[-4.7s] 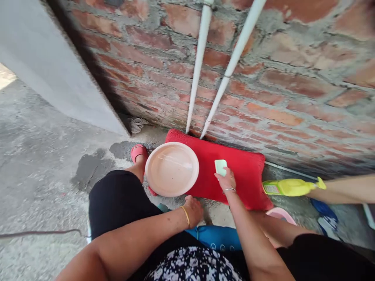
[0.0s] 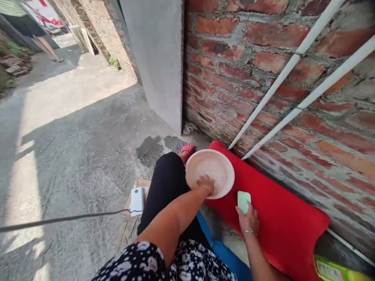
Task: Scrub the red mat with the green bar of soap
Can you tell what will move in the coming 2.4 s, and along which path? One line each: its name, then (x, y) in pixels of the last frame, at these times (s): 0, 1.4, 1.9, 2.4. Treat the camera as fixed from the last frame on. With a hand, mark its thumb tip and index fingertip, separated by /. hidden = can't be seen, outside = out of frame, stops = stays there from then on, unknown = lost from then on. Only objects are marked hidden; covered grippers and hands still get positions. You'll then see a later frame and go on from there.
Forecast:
green bar of soap: (244, 202) (250, 205) (297, 242) (280, 232)
right hand: (243, 209)/(252, 205) (246, 212)/(257, 207) (283, 238)/(301, 248) (267, 233)/(282, 232)

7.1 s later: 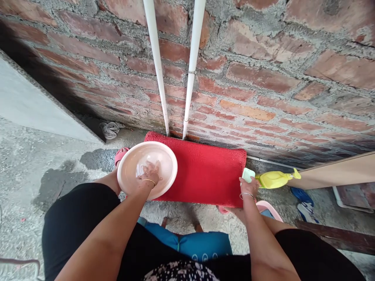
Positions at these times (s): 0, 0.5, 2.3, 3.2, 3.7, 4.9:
green bar of soap: (248, 176) (186, 167) (241, 187) (185, 192) hidden (230, 185)
right hand: (240, 177)/(250, 176) (183, 175)/(188, 166) (234, 192)/(242, 190) (182, 205)/(188, 194) unknown

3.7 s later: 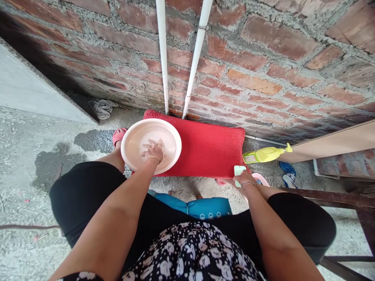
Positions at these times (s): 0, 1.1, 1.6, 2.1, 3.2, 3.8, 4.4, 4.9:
green bar of soap: hidden (229, 160) (231, 158) (233, 157) (246, 160) (187, 136) (223, 140) (202, 133)

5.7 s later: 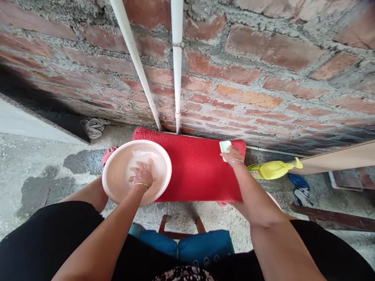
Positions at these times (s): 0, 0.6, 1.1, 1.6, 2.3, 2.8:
green bar of soap: (226, 148) (210, 174) (193, 180) (193, 179) (197, 182) (218, 181)
left hand: (154, 176)/(149, 160) (156, 179)/(154, 166) (155, 182)/(156, 177) (163, 190)/(163, 178) (161, 193)/(164, 179) (167, 188)/(164, 179)
right hand: (221, 154)/(227, 150) (207, 184)/(212, 177) (191, 194)/(195, 181) (191, 193)/(194, 181) (198, 195)/(202, 183) (213, 193)/(220, 186)

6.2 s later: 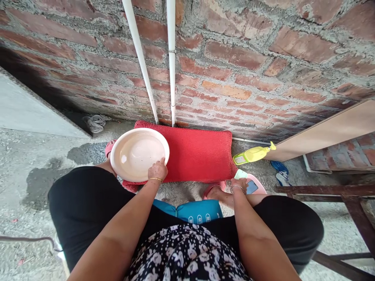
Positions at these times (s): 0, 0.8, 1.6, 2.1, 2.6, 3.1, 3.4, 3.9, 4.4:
green bar of soap: hidden (239, 169) (222, 165) (199, 160) (191, 168) (221, 165) (179, 174) (198, 177) (215, 162)

